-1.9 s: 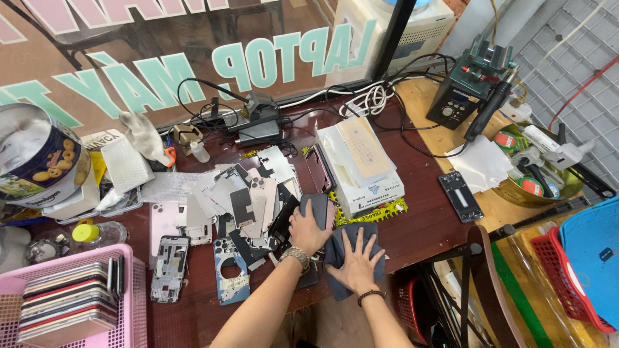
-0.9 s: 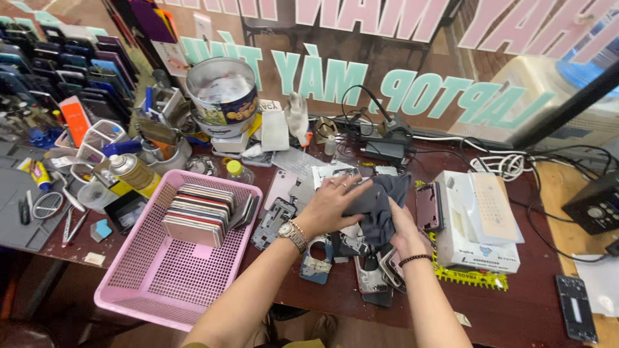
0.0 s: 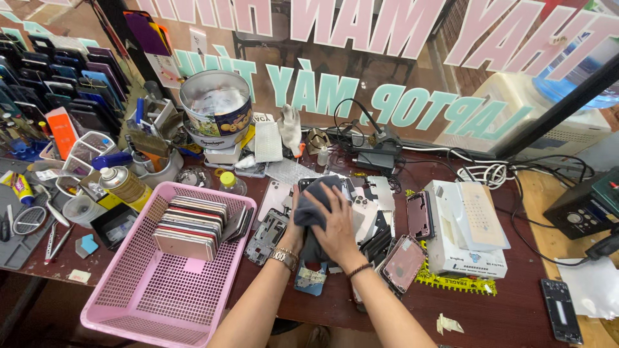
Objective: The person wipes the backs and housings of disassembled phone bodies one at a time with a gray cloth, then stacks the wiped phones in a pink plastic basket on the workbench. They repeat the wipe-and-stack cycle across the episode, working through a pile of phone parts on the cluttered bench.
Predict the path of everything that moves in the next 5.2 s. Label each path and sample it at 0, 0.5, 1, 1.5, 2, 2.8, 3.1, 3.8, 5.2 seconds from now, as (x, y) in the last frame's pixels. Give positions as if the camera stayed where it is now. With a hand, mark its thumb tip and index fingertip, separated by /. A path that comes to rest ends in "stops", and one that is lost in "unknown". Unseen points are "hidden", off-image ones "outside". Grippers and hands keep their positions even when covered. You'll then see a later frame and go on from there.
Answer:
gray cloth: (315, 211) (338, 209) (319, 209) (355, 240) (433, 283) (433, 283) (433, 283) (433, 283) (389, 248)
matte black phone housing: (311, 208) (317, 226) (328, 214) (340, 201) (340, 210) (182, 235) (175, 232) (189, 248) (189, 248)
rose gold phone housing: (402, 263) (402, 263) (402, 263) (402, 263) (402, 263) (402, 263) (402, 263) (400, 256) (376, 224)
left hand: (293, 190)/(323, 192) (306, 198)/(316, 197) (306, 194)/(326, 195) (315, 180)/(345, 184) (307, 187)/(342, 189) (176, 236)/(166, 230) (175, 228)/(162, 226) (348, 228)/(351, 226) (367, 209)/(388, 215)
right hand: (317, 222)/(313, 193) (338, 205)/(337, 179) (340, 213)/(337, 186) (363, 263)/(363, 234) (375, 232)/(374, 226) (203, 240)/(199, 233) (195, 241)/(191, 235) (394, 247)/(412, 243) (395, 254)/(404, 237)

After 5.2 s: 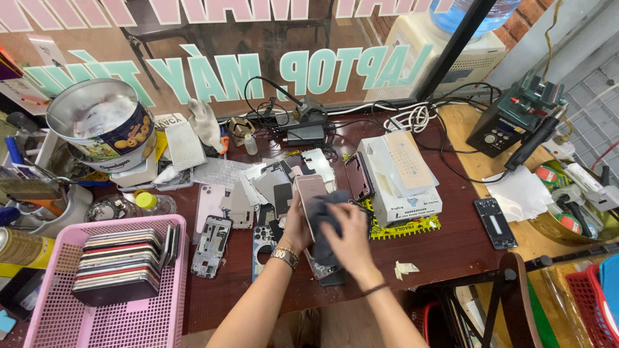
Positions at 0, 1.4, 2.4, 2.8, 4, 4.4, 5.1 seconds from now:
gray cloth: (327, 222) (319, 205) (301, 198) (281, 213) (360, 245) stops
rose gold phone housing: (312, 201) (295, 205) (272, 204) (277, 189) (188, 221) (106, 255) (81, 251)
left hand: (295, 191)/(320, 190) (295, 208)/(278, 173) (284, 218)/(267, 192) (259, 178)/(279, 177) (159, 219)/(151, 213) (75, 241)/(75, 240) (68, 241)/(63, 242)
right hand: (331, 227)/(335, 208) (319, 185)/(315, 181) (302, 175)/(301, 164) (290, 218)/(286, 201) (210, 226)/(210, 218) (126, 264)/(123, 250) (103, 265)/(99, 250)

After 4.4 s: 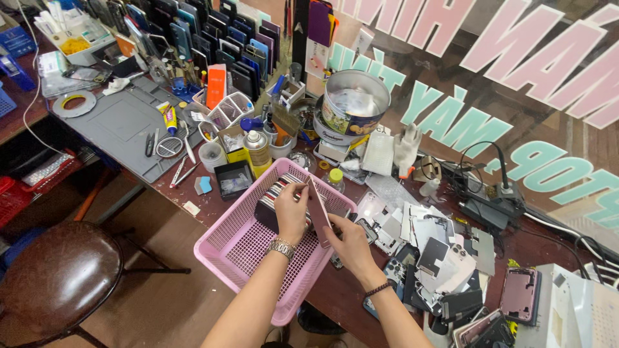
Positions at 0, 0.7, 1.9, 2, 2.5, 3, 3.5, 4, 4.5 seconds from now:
rose gold phone housing: (319, 213) (310, 199) (375, 234) (377, 234) (358, 233) (340, 226) (334, 228) (280, 222) (280, 231)
left hand: (307, 188)/(304, 186) (300, 183)/(296, 180) (362, 214)/(360, 210) (365, 213)/(362, 210) (352, 210)/(346, 207) (331, 205)/(330, 202) (307, 195)/(308, 198) (284, 220)/(293, 223) (330, 217)/(319, 199)
right hand: (326, 229)/(327, 216) (315, 219)/(317, 205) (390, 259)/(387, 244) (391, 259)/(388, 244) (366, 255)/(365, 240) (339, 250)/(344, 236) (339, 248)/(340, 236) (296, 237)/(293, 227) (351, 230)/(358, 217)

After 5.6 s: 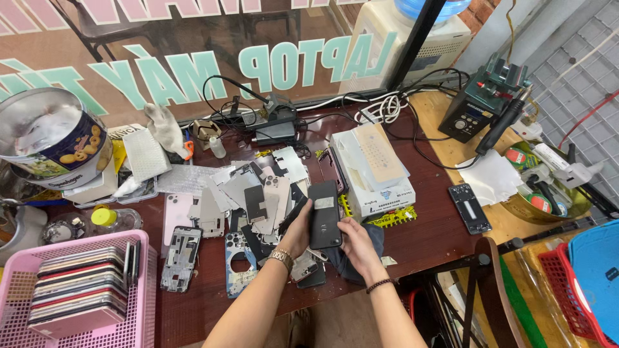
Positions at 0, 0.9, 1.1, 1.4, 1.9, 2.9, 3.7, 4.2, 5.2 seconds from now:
gray cloth: (356, 251) (317, 209) (323, 218) (332, 235) (332, 235) (332, 235) (289, 196) (283, 190) (303, 210)
glossy black phone housing: (324, 215) (312, 193) (292, 203) (306, 197) (310, 200) (317, 209) (285, 224) (272, 194) (268, 183)
small whitish sticker: (324, 203) (299, 194) (293, 192) hidden hidden hidden (381, 258) stops
left hand: (309, 203)/(323, 211) (290, 184)/(317, 188) (276, 182)/(305, 193) (301, 193)/(311, 197) (302, 193)/(313, 211) (294, 186)/(326, 191) (268, 192)/(296, 187) (267, 186)/(293, 182) (243, 166)/(284, 167)
right hand: (341, 225)/(338, 225) (325, 221)/(323, 207) (320, 218)/(320, 206) (312, 194)/(308, 200) (313, 199)/(310, 208) (373, 259)/(378, 252) (287, 219)/(283, 196) (287, 204)/(287, 182) (309, 232)/(305, 213)

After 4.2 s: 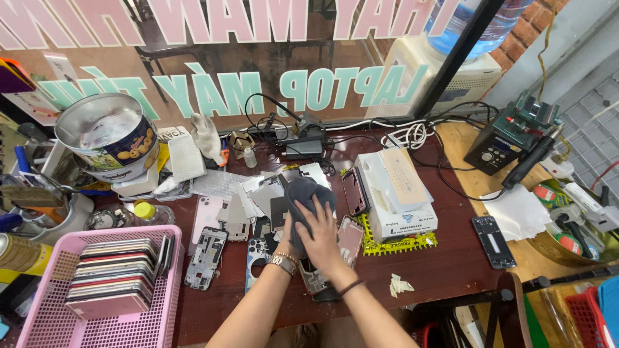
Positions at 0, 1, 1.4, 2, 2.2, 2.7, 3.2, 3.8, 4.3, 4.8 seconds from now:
gray cloth: (308, 205) (325, 226) (350, 253) (350, 253) (350, 253) (350, 253) (350, 253) (355, 254) (362, 255) (371, 248)
glossy black phone housing: (296, 208) (294, 197) (280, 236) (111, 275) (89, 298) (114, 297) (111, 294) (112, 299) stops
left hand: (292, 200)/(317, 199) (273, 179)/(310, 184) (283, 221)/(296, 223) (121, 272)/(66, 247) (75, 302)/(39, 302) (116, 289)/(110, 290) (126, 283)/(92, 297) (277, 229)/(277, 221) (338, 242)/(336, 238) (344, 240)/(346, 234)
right hand: (310, 218)/(312, 198) (328, 248)/(326, 229) (329, 222)/(333, 203) (157, 261)/(158, 252) (137, 284)/(140, 274) (156, 291)/(167, 272) (148, 282)/(165, 265) (334, 249)/(354, 226) (366, 254)/(371, 248) (370, 252)/(371, 236)

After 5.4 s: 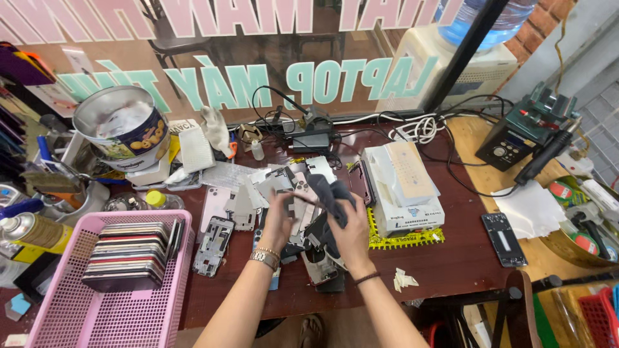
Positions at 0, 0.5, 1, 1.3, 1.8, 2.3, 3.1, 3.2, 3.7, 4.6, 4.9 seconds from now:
gray cloth: (331, 208) (296, 200) (292, 195) (300, 200) (369, 258) (343, 243) (343, 243) (343, 243) (343, 243) (343, 243) (357, 244)
pink phone housing with Apple logo: (302, 198) (299, 230) (292, 221) (300, 219) (301, 218) (188, 206) (106, 275) (112, 259) (111, 280) (121, 285) (121, 285)
left hand: (284, 197)/(292, 189) (285, 199)/(304, 198) (281, 194)/(299, 193) (283, 200)/(298, 196) (289, 202)/(306, 199) (149, 224)/(145, 217) (117, 274)/(91, 271) (111, 275)/(104, 266) (111, 288)/(82, 282) (241, 209)/(229, 196) (326, 228)/(326, 224)
right hand: (326, 219)/(331, 205) (300, 215)/(301, 202) (291, 212)/(290, 188) (296, 226)/(294, 206) (341, 235)/(350, 225) (213, 223)/(212, 210) (140, 272)/(135, 265) (133, 254)/(128, 243) (138, 281)/(136, 272) (296, 215)/(305, 209) (350, 250)/(375, 225)

